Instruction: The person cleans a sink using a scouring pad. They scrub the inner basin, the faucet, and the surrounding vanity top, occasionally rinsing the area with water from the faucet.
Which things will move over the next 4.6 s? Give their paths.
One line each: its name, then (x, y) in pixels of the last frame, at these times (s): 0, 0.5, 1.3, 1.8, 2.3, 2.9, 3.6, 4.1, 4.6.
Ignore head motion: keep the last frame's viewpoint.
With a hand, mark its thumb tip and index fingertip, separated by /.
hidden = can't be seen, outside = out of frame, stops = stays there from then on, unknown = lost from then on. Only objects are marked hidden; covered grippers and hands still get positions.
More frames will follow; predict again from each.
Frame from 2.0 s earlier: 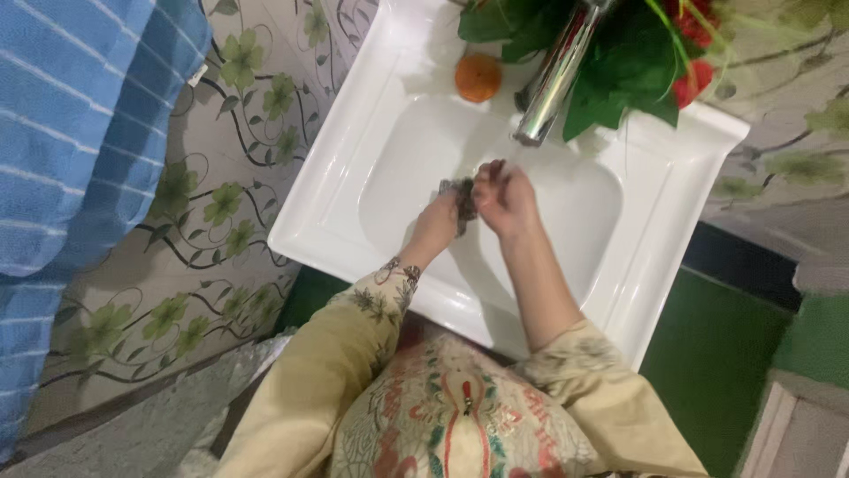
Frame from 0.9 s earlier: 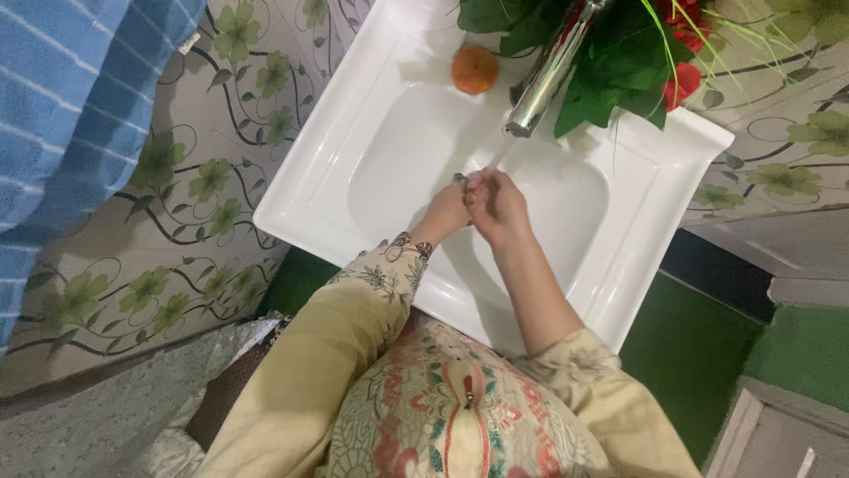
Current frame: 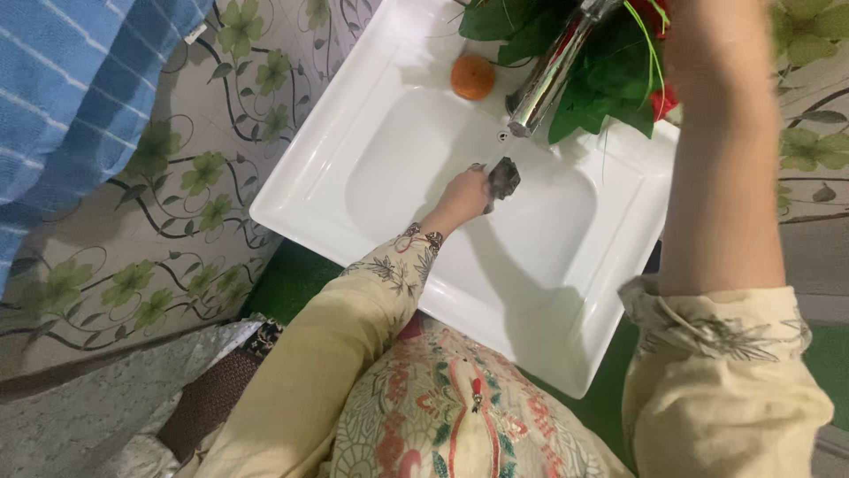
steel wool scouring pad: (500, 179) (490, 187) (464, 206) (465, 204) (457, 206) (448, 212) (452, 213) (450, 215) (465, 213)
left hand: (487, 184)/(483, 186) (478, 190)/(480, 181) (451, 206)/(456, 198) (450, 208)/(454, 204) (443, 208)/(448, 203) (438, 212)/(441, 210) (437, 218)/(441, 211) (436, 219)/(439, 209) (447, 216)/(452, 209)
right hand: outside/(647, 2) (609, 101)/(607, 82) (521, 156)/(518, 148) (519, 129)/(507, 125) (492, 130)/(476, 131) (387, 134)/(373, 140) (513, 115)/(500, 122) (537, 116)/(527, 101) (533, 140)/(525, 128)

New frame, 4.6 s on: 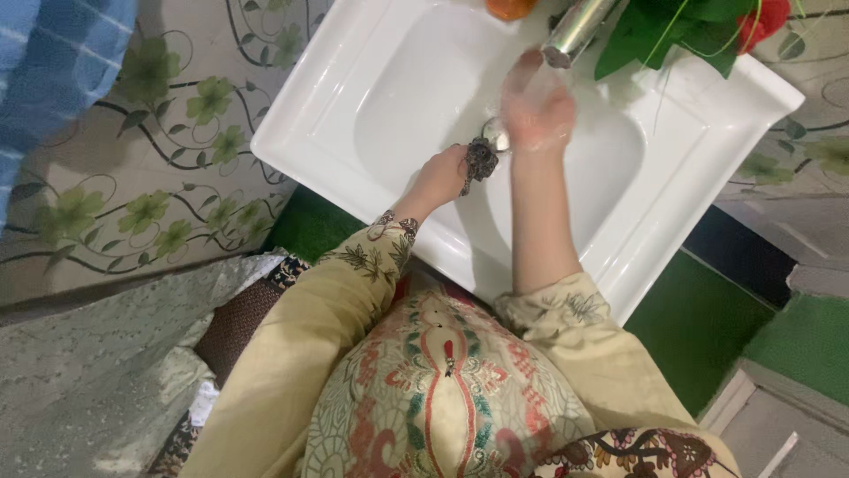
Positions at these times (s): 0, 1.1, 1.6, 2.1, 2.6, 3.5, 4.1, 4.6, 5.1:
steel wool scouring pad: (480, 159) (497, 148) (467, 162) (477, 154) (460, 135) (456, 153) (479, 148) (433, 144) (423, 148)
left hand: (460, 161)/(467, 154) (480, 148)/(484, 142) (467, 146)/(471, 145) (460, 154)/(470, 141) (444, 134)/(448, 119) (445, 149)/(455, 130) (462, 150)/(477, 131) (418, 147)/(424, 127) (408, 151)/(418, 129)
right hand: (567, 72)/(559, 56) (602, 95)/(596, 87) (525, 77)/(518, 79) (736, 49)/(724, 65) (574, 99)/(556, 111) (526, 55)/(522, 67) (547, 49)/(533, 48) (539, 106)/(526, 115) (565, 13)/(557, 20)

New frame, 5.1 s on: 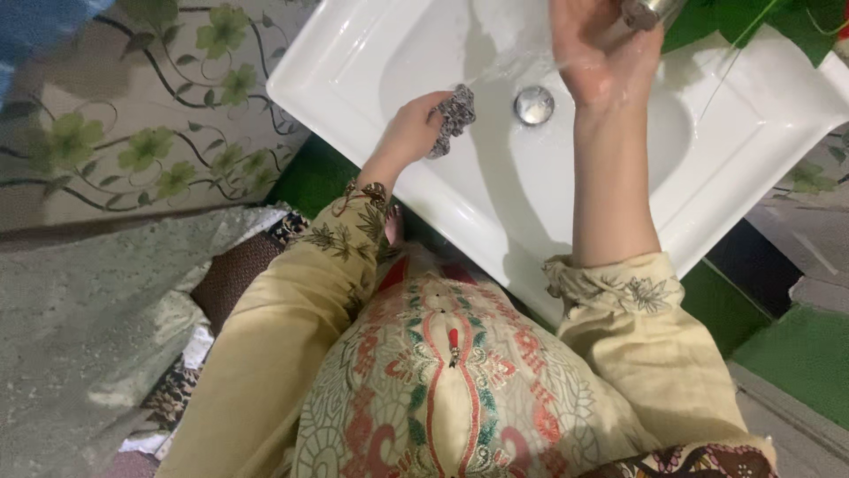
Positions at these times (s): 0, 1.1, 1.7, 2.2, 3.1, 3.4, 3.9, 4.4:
steel wool scouring pad: (454, 114) (473, 112) (487, 113) (475, 138) (533, 228) (509, 189) (499, 233) (355, 100)
left hand: (437, 115)/(450, 93) (459, 103)/(476, 91) (473, 102)/(491, 92) (464, 128)/(484, 118) (506, 247)/(537, 258) (503, 211)/(527, 210) (483, 247)/(510, 245) (359, 139)/(377, 110)
right hand: outside (608, 191)/(604, 199) (574, 209)/(561, 215) (601, 61)/(589, 83) (610, 247)/(588, 243) (627, 230)/(606, 226) unknown

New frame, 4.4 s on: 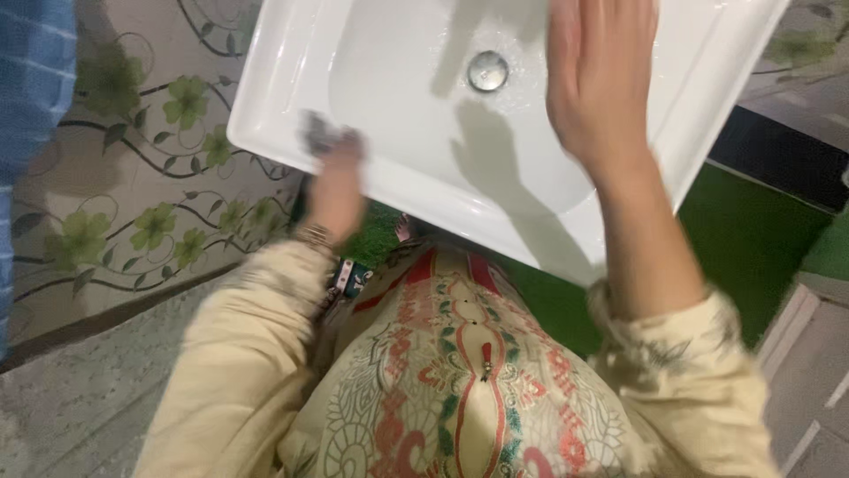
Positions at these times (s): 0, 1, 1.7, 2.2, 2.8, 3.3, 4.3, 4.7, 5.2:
steel wool scouring pad: (325, 138) outside (326, 172) (580, 223) (562, 205) (466, 200) (628, 258) (771, 35) (638, 237)
left hand: (341, 174)/(349, 140) outside (339, 201)/(338, 179) (562, 263)/(576, 250) (547, 250)/(562, 212) (476, 224)/(469, 199) (664, 278)/(654, 246) (814, 57)/(806, 13) (685, 253)/(656, 229)

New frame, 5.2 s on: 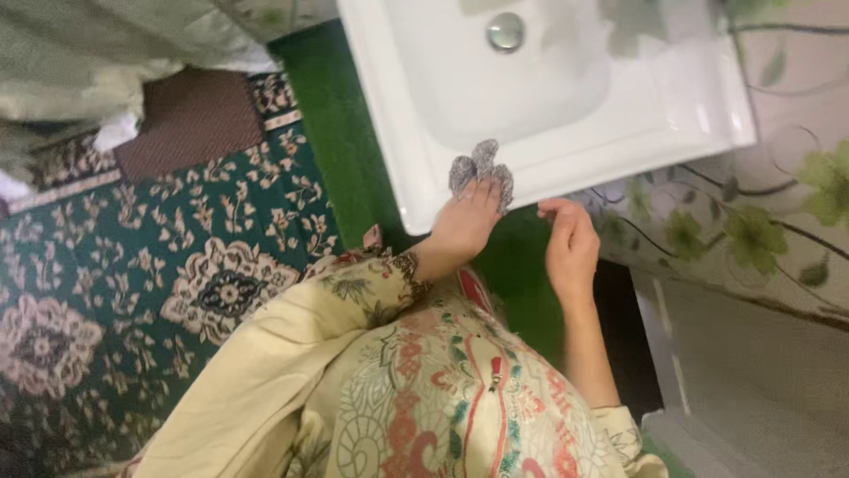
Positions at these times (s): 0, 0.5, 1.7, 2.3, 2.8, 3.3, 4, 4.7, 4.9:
steel wool scouring pad: (482, 174) (485, 199) outside outside outside outside outside outside outside
left hand: (499, 211)/(497, 179) (482, 233)/(491, 209) outside outside outside outside outside outside outside
right hand: (567, 206)/(546, 207) (526, 217)/(511, 217) outside outside outside outside unknown

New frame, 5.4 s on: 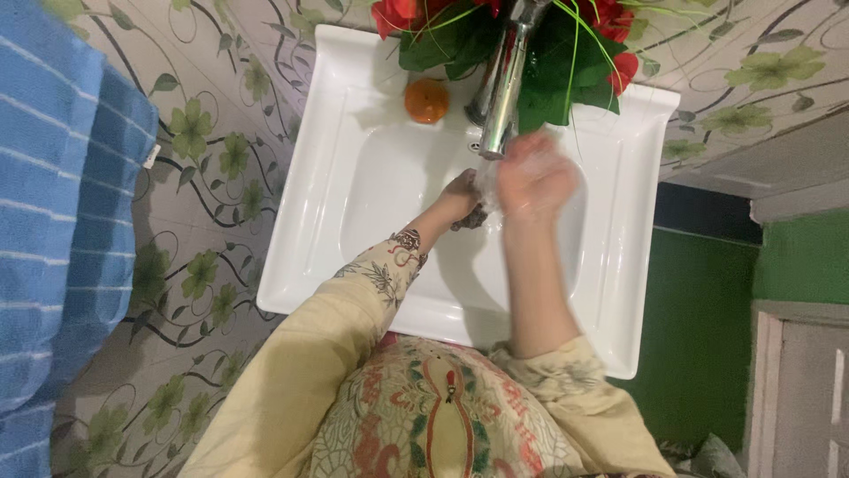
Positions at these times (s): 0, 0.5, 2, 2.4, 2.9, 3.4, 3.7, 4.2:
steel wool scouring pad: (471, 212) (488, 202) (458, 212) (456, 243) (437, 234) (405, 235) (412, 231) (440, 220)
left hand: (492, 185)/(488, 185) (499, 183)/(491, 173) (460, 185)/(467, 190) (471, 219)/(470, 224) (448, 203)/(448, 205) (411, 202)/(418, 201) (417, 205)/(424, 204) (443, 197)/(451, 193)

